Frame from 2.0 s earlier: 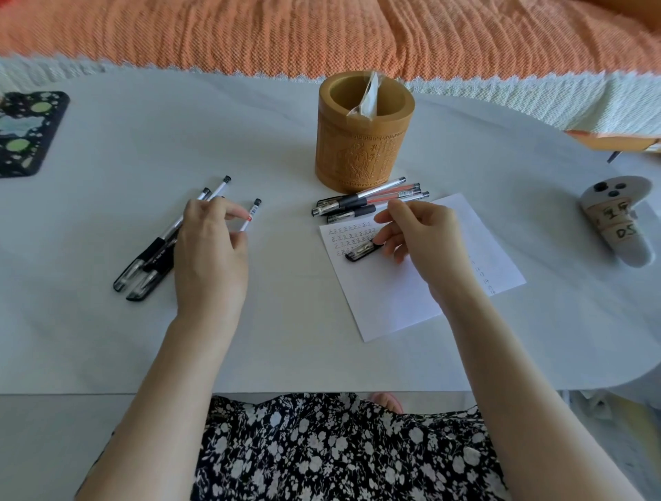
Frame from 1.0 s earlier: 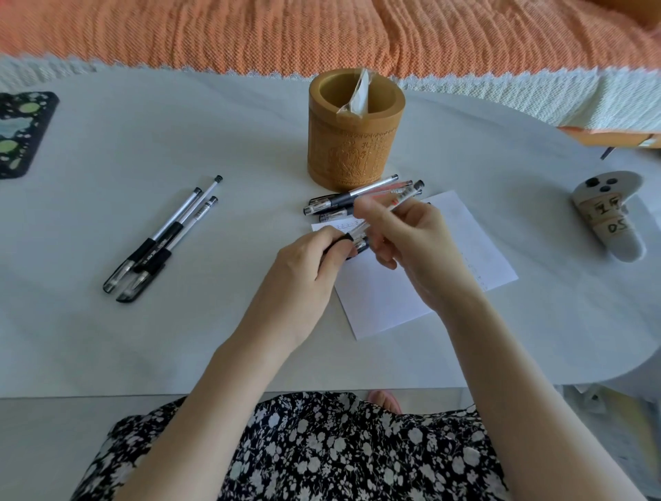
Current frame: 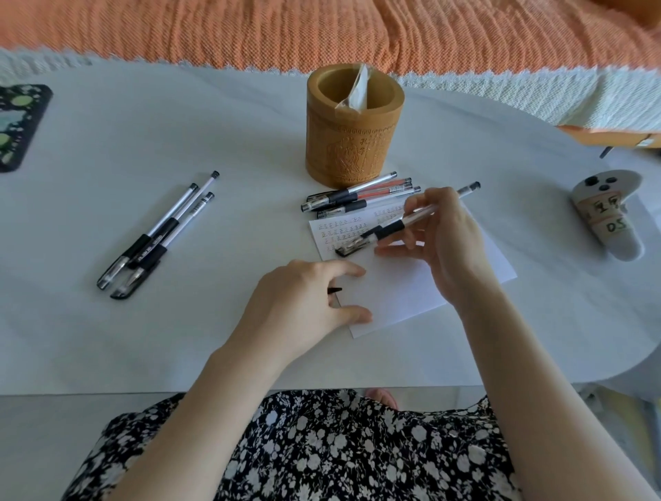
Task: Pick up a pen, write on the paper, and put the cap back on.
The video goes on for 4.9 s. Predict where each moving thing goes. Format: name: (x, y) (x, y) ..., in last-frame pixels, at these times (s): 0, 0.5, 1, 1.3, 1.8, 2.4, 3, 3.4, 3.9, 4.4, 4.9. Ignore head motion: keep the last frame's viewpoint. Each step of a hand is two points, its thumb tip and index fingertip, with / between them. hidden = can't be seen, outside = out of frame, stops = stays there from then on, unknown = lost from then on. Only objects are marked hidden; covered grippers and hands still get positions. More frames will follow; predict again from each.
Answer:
clear gel pen with black grip: (415, 216) (402, 193) (423, 203) (418, 208) (416, 205) stops
clear gel pen with black grip: (374, 237) (365, 211) (360, 213) stops
left hand: (382, 313)/(371, 265) (381, 316)/(372, 269) (380, 313)/(363, 251) stops
right hand: (419, 200)/(405, 216) (406, 175)/(380, 194) (369, 203)/(393, 208) (359, 195)/(378, 225) (368, 211)/(386, 234) (368, 209)/(389, 229) (369, 214)/(385, 232) stops

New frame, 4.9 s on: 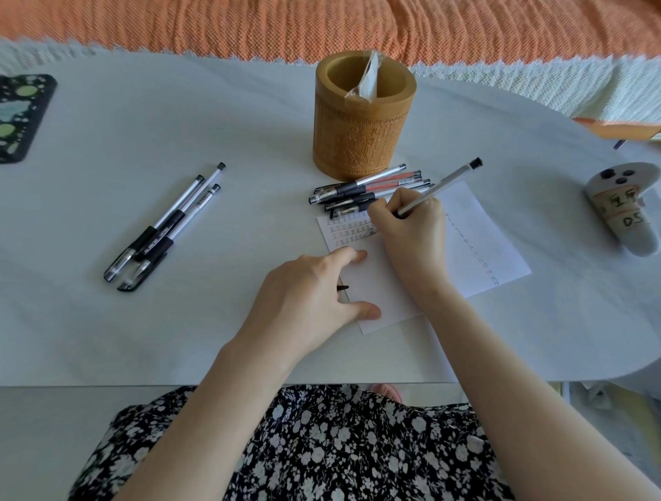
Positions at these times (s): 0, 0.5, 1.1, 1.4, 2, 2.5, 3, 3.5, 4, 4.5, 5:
clear gel pen with black grip: (423, 197) (425, 196) (421, 209) (408, 216) (389, 210) (388, 202) (379, 197) (381, 200) (381, 200) hidden hidden
clear gel pen with black grip and label: (170, 237) (170, 237) (170, 237) (170, 237) (170, 237) (170, 237) (170, 237) (170, 237) (176, 248) (324, 222) (342, 215)
clear pen cap with black clip: (341, 288) (341, 288) (336, 262) (342, 262) (332, 239) (335, 228) (338, 218) (341, 211) (341, 211) hidden hidden
left hand: (389, 308)/(370, 245) (389, 308)/(372, 245) (357, 274)/(358, 230) (361, 264)/(363, 231) (349, 239)/(346, 257) (351, 233)/(349, 257) (311, 211)/(309, 230) (225, 214)/(234, 200) (207, 222)/(218, 207) (333, 228)/(316, 205) (334, 234)/(331, 221)
right hand: (376, 209)/(397, 223) (379, 211)/(398, 224) (371, 204)/(380, 229) (347, 223)/(367, 243) (365, 220)/(348, 237) (363, 212)/(344, 230) (364, 184)/(360, 217) (385, 191)/(367, 214) (378, 194)/(359, 218) (332, 210)/(325, 218) (400, 165)/(384, 182)

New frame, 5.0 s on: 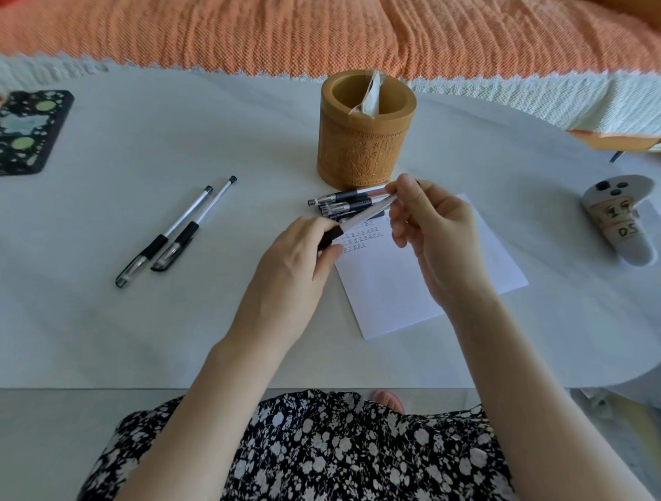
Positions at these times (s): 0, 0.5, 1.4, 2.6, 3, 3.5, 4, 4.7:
clear gel pen with black grip and label: (346, 225) (361, 226) (431, 209) stops
left hand: (337, 243)/(335, 231) (350, 235)/(351, 230) (388, 298)/(374, 250) stops
right hand: (401, 178)/(386, 193) (412, 178)/(397, 195) (392, 195)/(388, 217) (383, 211)/(401, 237) stops

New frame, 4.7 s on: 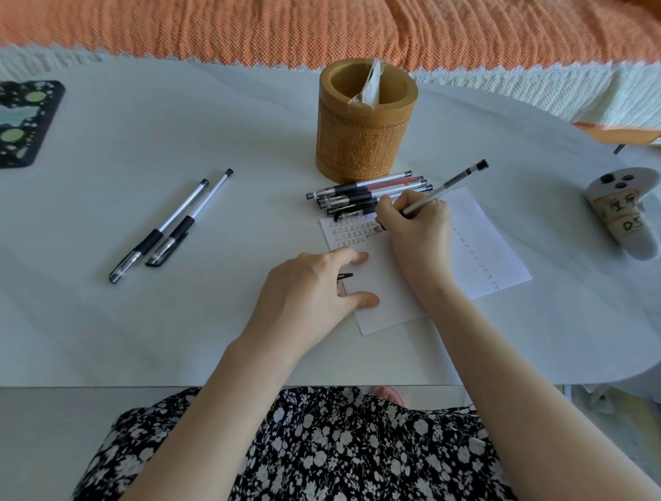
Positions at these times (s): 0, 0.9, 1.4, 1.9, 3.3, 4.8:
clear gel pen with black grip and label: (430, 197) (426, 198) (428, 197) (445, 194) (396, 208) (386, 215)
clear pen cap with black clip: (344, 277) (344, 276) (344, 277) (344, 274) (333, 244) (355, 227)
left hand: (385, 292)/(372, 246) (385, 292)/(372, 245) (386, 292)/(371, 244) (386, 291)/(373, 242) (357, 241)/(349, 268) (248, 217)/(253, 205)
right hand: (385, 206)/(402, 230) (382, 210)/(403, 232) (384, 212)/(405, 224) (393, 191)/(408, 226) (374, 212)/(357, 225) (389, 186)/(372, 206)

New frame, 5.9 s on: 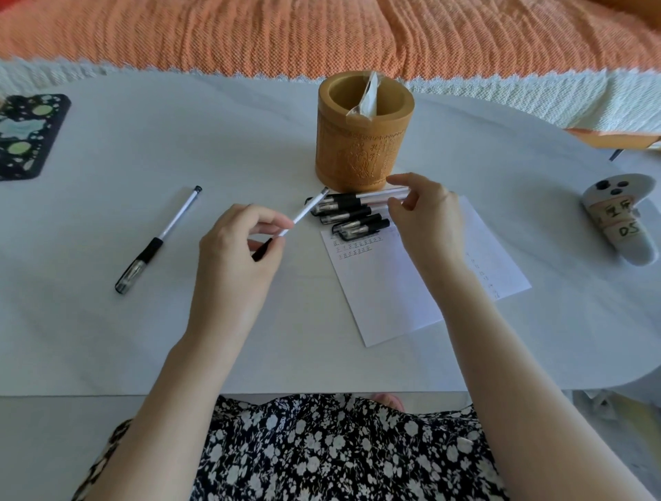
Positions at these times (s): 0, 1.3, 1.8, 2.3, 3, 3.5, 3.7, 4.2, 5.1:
clear gel pen with black grip: (287, 228) (384, 220) (422, 206) (449, 211) (433, 213) stops
clear pen cap with black clip: hidden hidden (328, 258) (346, 288) stops
left hand: (274, 235)/(287, 224) (359, 244)/(356, 237) (370, 262)/(348, 248) (390, 315)/(381, 268) (388, 317)/(376, 274) stops
right hand: (401, 202)/(386, 176) (356, 214)/(368, 227) (402, 199)/(392, 179) (381, 197)/(408, 230) (392, 217)/(408, 240) stops

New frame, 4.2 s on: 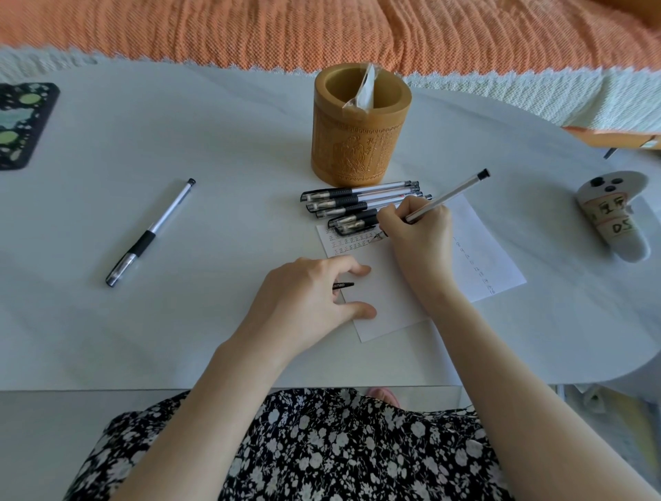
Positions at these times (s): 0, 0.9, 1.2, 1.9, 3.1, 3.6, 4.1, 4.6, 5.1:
clear gel pen with black grip: (429, 206) (432, 206) (429, 206) (429, 206) (459, 200) (436, 207) (398, 214) (391, 215) (378, 196)
clear pen cap with black clip: (342, 285) (342, 285) (341, 285) (342, 285) (335, 254) (350, 250) (340, 256) (337, 243) (341, 219)
left hand: (383, 311)/(372, 270) (383, 311)/(371, 269) (383, 310)/(371, 269) (383, 311)/(372, 270) (346, 255)/(353, 237) (356, 255)/(347, 205) (363, 261)/(354, 214) (349, 244)/(345, 261) (329, 222)/(325, 239)
right hand: (387, 217)/(404, 234) (389, 214)/(406, 232) (387, 214)/(405, 235) (385, 219)/(405, 234) (414, 170)/(410, 199) (391, 201)/(417, 218) (361, 219)/(373, 233) (361, 220)/(361, 231) (356, 199)/(350, 223)

